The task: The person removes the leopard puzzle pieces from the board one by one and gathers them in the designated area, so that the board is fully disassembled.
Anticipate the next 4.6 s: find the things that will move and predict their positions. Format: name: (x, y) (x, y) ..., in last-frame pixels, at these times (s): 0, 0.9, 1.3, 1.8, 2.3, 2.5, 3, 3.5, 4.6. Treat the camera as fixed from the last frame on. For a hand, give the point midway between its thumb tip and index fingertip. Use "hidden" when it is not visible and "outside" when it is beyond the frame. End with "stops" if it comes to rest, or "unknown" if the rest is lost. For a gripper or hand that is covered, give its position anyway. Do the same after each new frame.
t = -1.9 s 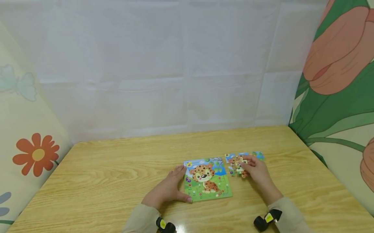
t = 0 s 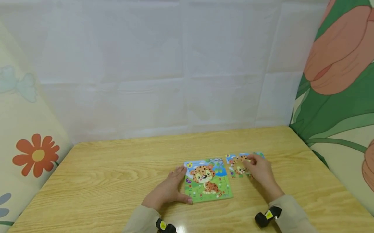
blue and green edge puzzle piece: (220, 175) (220, 175) (220, 175) (218, 174) (217, 174) (216, 174) (219, 172) (224, 169) (257, 166)
right hand: (231, 158) (201, 176) (199, 177) (201, 175) (201, 176) (201, 176) (203, 169) (212, 163) (239, 159)

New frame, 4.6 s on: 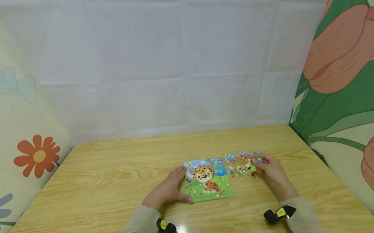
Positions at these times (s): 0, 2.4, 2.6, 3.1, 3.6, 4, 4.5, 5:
blue and green edge puzzle piece: (257, 165) hidden (265, 168) stops
right hand: (239, 158) (235, 154) (225, 156) (206, 165) (189, 177) (183, 185) stops

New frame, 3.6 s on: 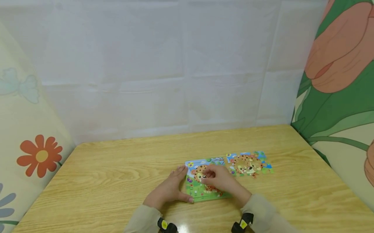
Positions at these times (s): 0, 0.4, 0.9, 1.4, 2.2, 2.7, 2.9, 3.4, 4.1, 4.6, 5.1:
green grass corner puzzle piece: (195, 191) (195, 191) (193, 190) (194, 188) (198, 187) (214, 178) (219, 178) (231, 181) (239, 186) (239, 186) (241, 184)
right hand: (190, 176) (183, 185) (184, 187) (184, 186) (185, 178) (201, 171) (206, 171) (217, 173) (225, 177) (228, 179) (227, 170)

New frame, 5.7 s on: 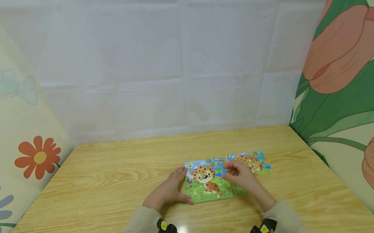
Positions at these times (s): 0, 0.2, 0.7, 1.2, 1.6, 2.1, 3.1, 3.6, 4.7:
leopard body puzzle piece: (209, 190) (209, 190) (209, 190) (209, 189) (208, 188) (210, 187) (219, 182) (234, 179) (255, 183)
right hand: (210, 171) (203, 177) (198, 186) (198, 189) (199, 188) (199, 186) (207, 174) (223, 171) (243, 175)

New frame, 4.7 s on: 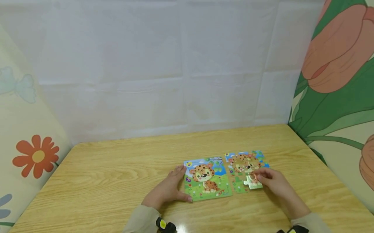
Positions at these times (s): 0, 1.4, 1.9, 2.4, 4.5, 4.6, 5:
right hand: (242, 174) (243, 175) (234, 167) (215, 173) (206, 183) (206, 182) (208, 176)

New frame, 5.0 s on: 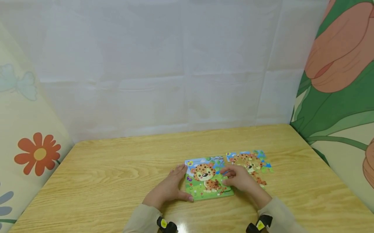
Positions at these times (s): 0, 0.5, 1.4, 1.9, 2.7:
leopard tail corner puzzle piece: (223, 185) (232, 179) (258, 176) (272, 178) (270, 180)
right hand: (209, 176) (219, 170) (244, 166) (255, 169) (260, 172)

